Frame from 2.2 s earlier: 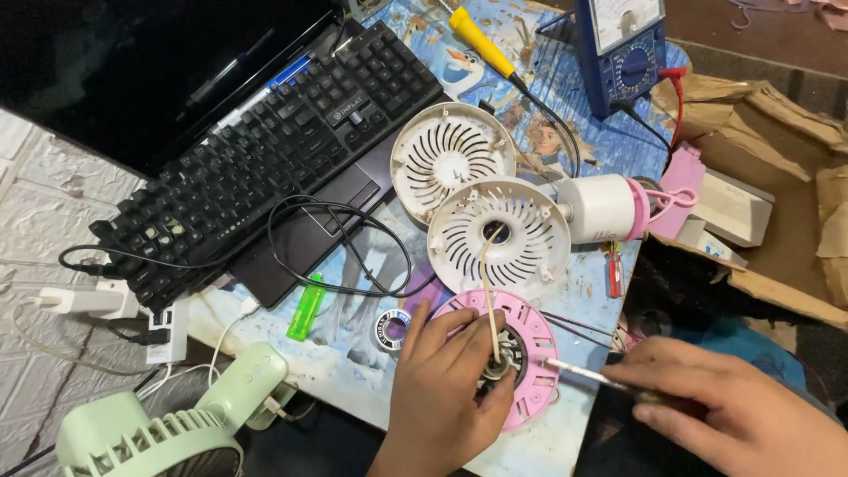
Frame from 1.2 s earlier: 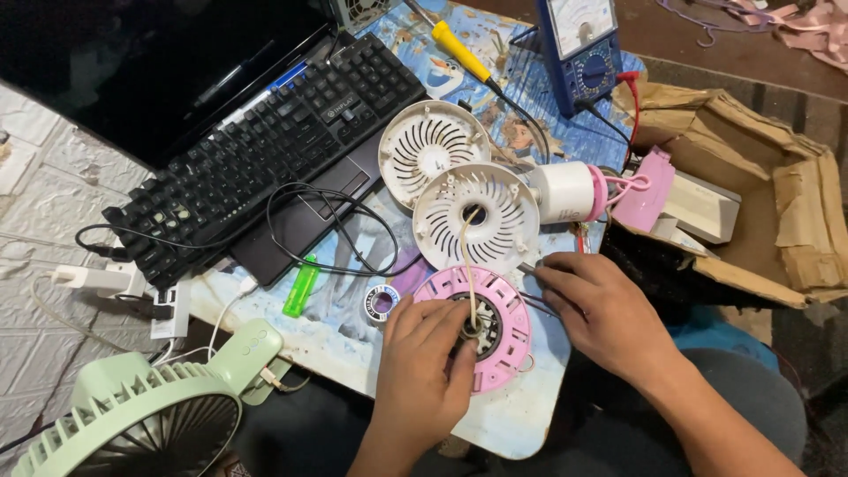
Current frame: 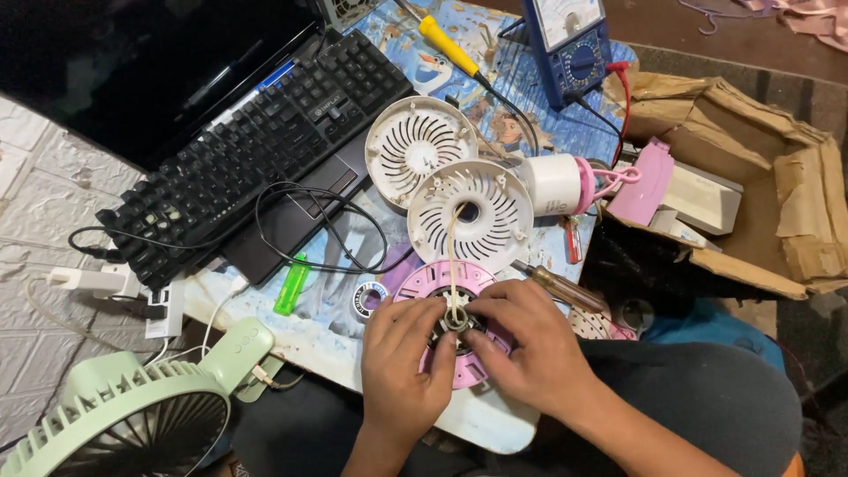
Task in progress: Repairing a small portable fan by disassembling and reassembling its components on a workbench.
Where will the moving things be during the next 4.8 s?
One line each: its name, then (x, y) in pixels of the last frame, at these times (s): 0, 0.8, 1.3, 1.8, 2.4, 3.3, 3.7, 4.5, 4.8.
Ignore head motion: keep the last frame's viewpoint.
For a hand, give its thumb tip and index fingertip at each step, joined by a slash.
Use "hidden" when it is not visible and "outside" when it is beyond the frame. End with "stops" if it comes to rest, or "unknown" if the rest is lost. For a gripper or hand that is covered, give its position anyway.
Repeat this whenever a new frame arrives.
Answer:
left hand: (449, 333)/(445, 308) (464, 334)/(450, 303) (447, 333)/(448, 302) (451, 334)/(451, 302) (457, 329)/(449, 297) (457, 334)/(445, 297) (444, 329)/(442, 295) (473, 340)/(466, 332) (467, 340)/(462, 335)
right hand: (467, 333)/(467, 308) (477, 283)/(477, 297) (445, 290)/(468, 308) (443, 300)/(466, 310) (446, 300)/(462, 311) (474, 281)/(459, 284) (505, 287)/(495, 280) (485, 329)/(476, 321) (481, 331)/(473, 326)

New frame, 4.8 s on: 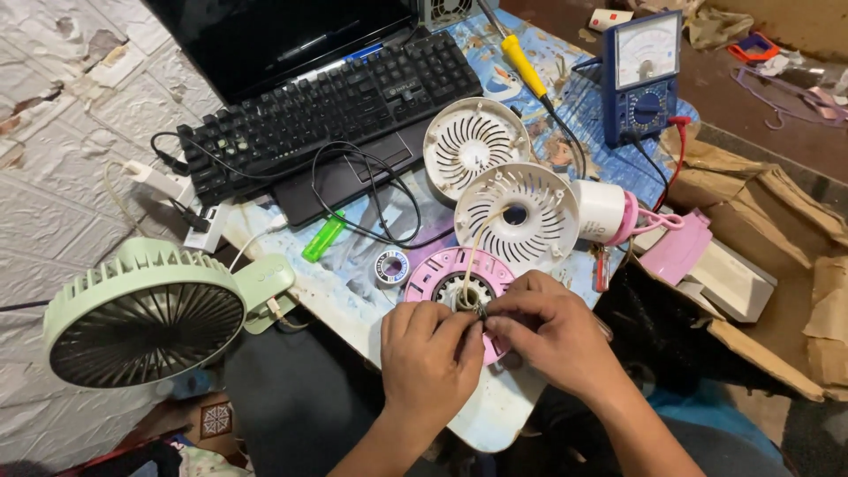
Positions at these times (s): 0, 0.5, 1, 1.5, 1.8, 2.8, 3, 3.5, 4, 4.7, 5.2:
pink fan motor hub: (461, 299) (461, 301) (464, 307) (465, 306) (469, 307) (458, 313) (454, 310) (450, 294) (473, 278) (473, 268) (471, 276)
white vented fan cover with center hole: (517, 217) (517, 217) (517, 217) (516, 219) (517, 222) (480, 267) (481, 268) (495, 258) (509, 266) (502, 265) (498, 276)
left hand: (477, 324)/(473, 319) (474, 324)/(470, 321) (402, 323)/(402, 302) (427, 326)/(392, 274) (440, 331)/(399, 273) (426, 319)/(418, 275) (427, 309)/(417, 265) (406, 287)/(431, 252) (497, 321)/(458, 247) (466, 280)/(448, 218) (463, 282)/(464, 235)
right hand: (490, 323)/(484, 317) (488, 322)/(485, 315) (556, 274)/(563, 261) (556, 261)/(591, 220) (557, 260)/(588, 220) (535, 307)/(540, 278) (531, 318)/(534, 299) (506, 332)/(540, 303) (523, 348)/(548, 293) (522, 331)/(528, 289) (490, 353)/(514, 258)

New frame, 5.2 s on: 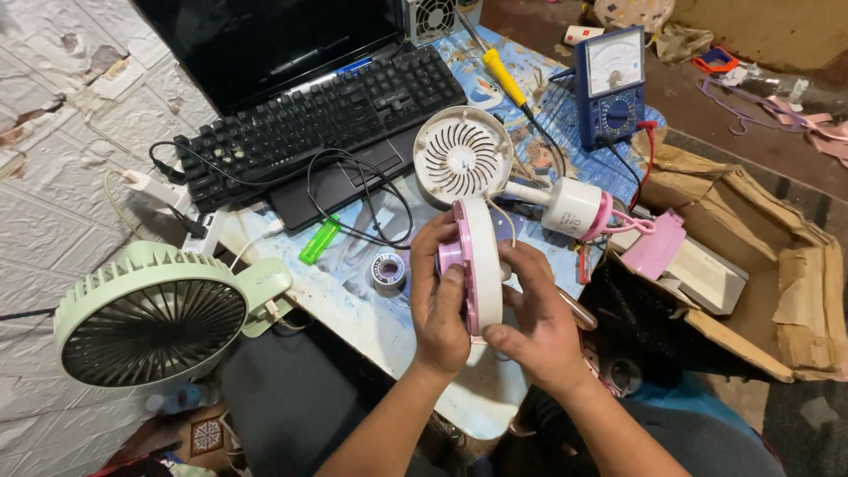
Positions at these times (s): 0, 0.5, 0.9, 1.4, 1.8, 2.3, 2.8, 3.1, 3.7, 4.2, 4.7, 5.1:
pink fan motor hub: (460, 264) (423, 263) (428, 270) (472, 265) (487, 264) (496, 260) stops
white vented fan cover with center hole: (485, 265) (469, 260) (459, 272) (501, 259) (524, 255) (546, 250) (552, 241) (556, 257) (553, 249) (552, 250) (548, 239) (533, 218)
left hand: (453, 269)/(452, 227) (422, 249)/(471, 232) (416, 266)/(432, 231) (464, 270)/(459, 228) (485, 272)/(469, 226) (515, 298)/(480, 212) (526, 286)/(490, 221) (520, 285)/(477, 219) (523, 290)/(482, 227) (526, 285)/(483, 225) stops
right hand: (480, 337)/(499, 249) (470, 340)/(490, 256) (488, 286)/(488, 257) (506, 268)/(507, 238) (509, 277)/(514, 240) (514, 264)/(507, 234) (517, 258)/(503, 232) (539, 278)/(521, 256) (560, 277)/(534, 258) (567, 270)/(533, 252) (564, 248)/(509, 229) (570, 245)/(506, 228)

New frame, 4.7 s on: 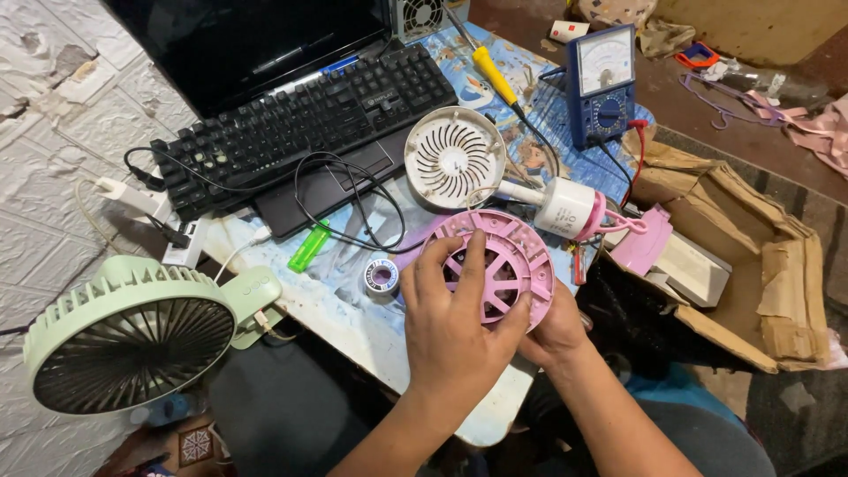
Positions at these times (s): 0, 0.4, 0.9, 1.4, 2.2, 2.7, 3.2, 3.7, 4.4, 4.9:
pink fan motor hub: (493, 273) (490, 271) (497, 273) (513, 282) (506, 267) (502, 275) stops
white vented fan cover with center hole: (543, 245) (527, 224) (509, 215) (505, 224) (481, 209) (479, 216) (487, 219) (489, 219) (486, 222) (484, 224)
left hand: (525, 294)/(482, 235) (527, 289)/(479, 234) (528, 311)/(490, 240) (466, 268)/(457, 222) (466, 259)/(442, 222) (446, 261)/(435, 230) (441, 270)/(433, 238) (438, 270)/(436, 234) (429, 262)/(441, 235) (430, 267)/(442, 237)
right hand: (559, 253)/(503, 234) (565, 250)/(499, 233) (534, 278)/(504, 238) (564, 268)/(521, 252) (494, 312)/(541, 228) (469, 327)/(526, 242) (470, 331)/(530, 252) (474, 335)/(528, 248) stops

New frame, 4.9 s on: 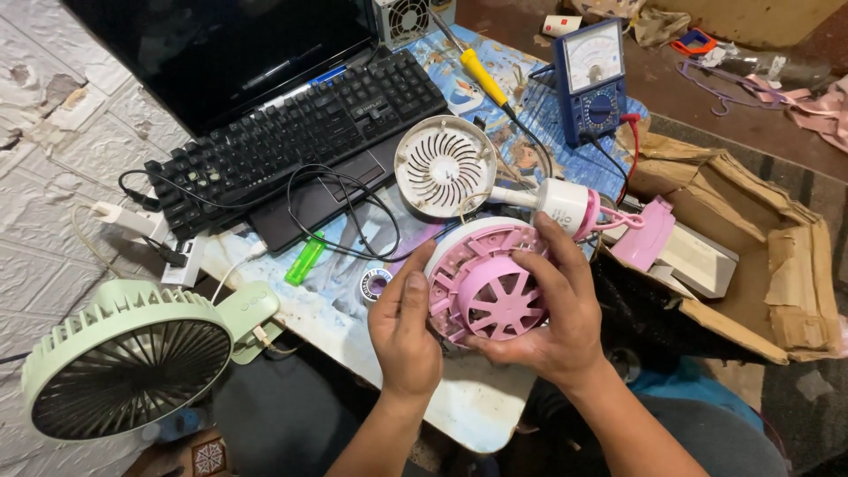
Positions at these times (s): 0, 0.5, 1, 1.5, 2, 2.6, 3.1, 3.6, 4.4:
pink fan motor hub: (494, 286) (498, 289) (505, 290) (492, 287) (490, 309) (475, 302) (467, 290) (458, 278) (456, 276)
white vented fan cover with center hole: (469, 232) (476, 255) (486, 256) (468, 229) (487, 249) (475, 238) (475, 221) (469, 223) (458, 225)
left hand: (417, 278)/(429, 246) (471, 304)/(441, 261) (479, 306)/(453, 263) (440, 285)/(421, 248) (476, 261)/(467, 248) (474, 247)/(460, 234) (452, 222)/(445, 233) (426, 216)/(428, 227) (411, 235)/(423, 226)
right hand: (469, 344)/(520, 253) (478, 345)/(530, 262) (481, 343)/(536, 265) (545, 280)/(553, 225) (514, 302)/(550, 235) (516, 275)/(509, 243) (516, 271)/(497, 252) (495, 305)/(491, 243) (487, 313)/(493, 257)

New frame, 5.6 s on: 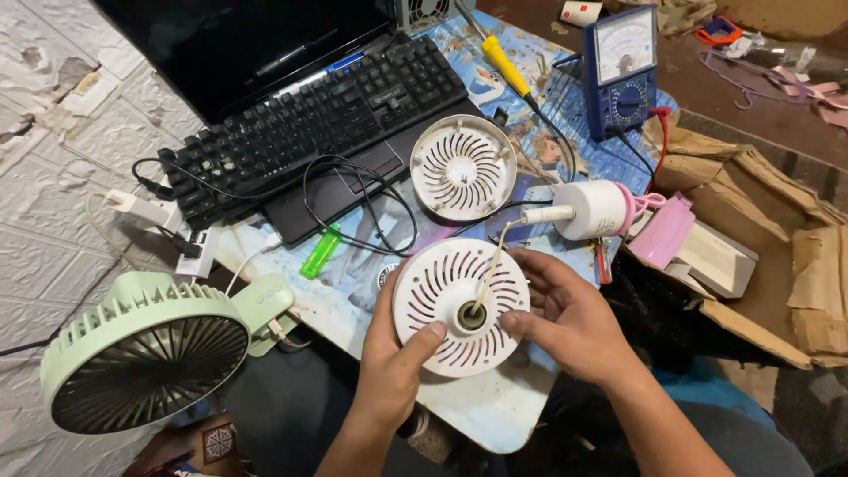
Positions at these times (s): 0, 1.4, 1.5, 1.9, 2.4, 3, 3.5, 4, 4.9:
pink fan motor hub: hidden (418, 290) (420, 289) (413, 316) (426, 308) (430, 300) (431, 292) (443, 286) (405, 255)
white vented fan cover with center hole: (461, 306) (465, 320) (467, 319) (462, 313) (468, 304) (467, 297) (468, 286) (481, 269) (498, 244)
white cylindrical fan mount with pink hook: (591, 209) (591, 209) (591, 209) (591, 209) (591, 209) (591, 209) (591, 209) (591, 209) (568, 208)
left hand: (439, 323)/(409, 264) (410, 336)/(421, 242) (414, 342)/(424, 243) (427, 327)/(403, 296) (419, 285)/(439, 260) (421, 275)/(449, 254) (418, 265)/(435, 244) (414, 260)/(427, 233) (363, 224)/(380, 203)
right hand: (504, 319)/(506, 255) (468, 406)/(495, 244) (466, 418)/(505, 241) (466, 390)/(480, 257) (476, 342)/(491, 271) (494, 294)/(496, 266) (453, 356)/(493, 242) (462, 330)/(494, 231) (550, 244)/(542, 189)

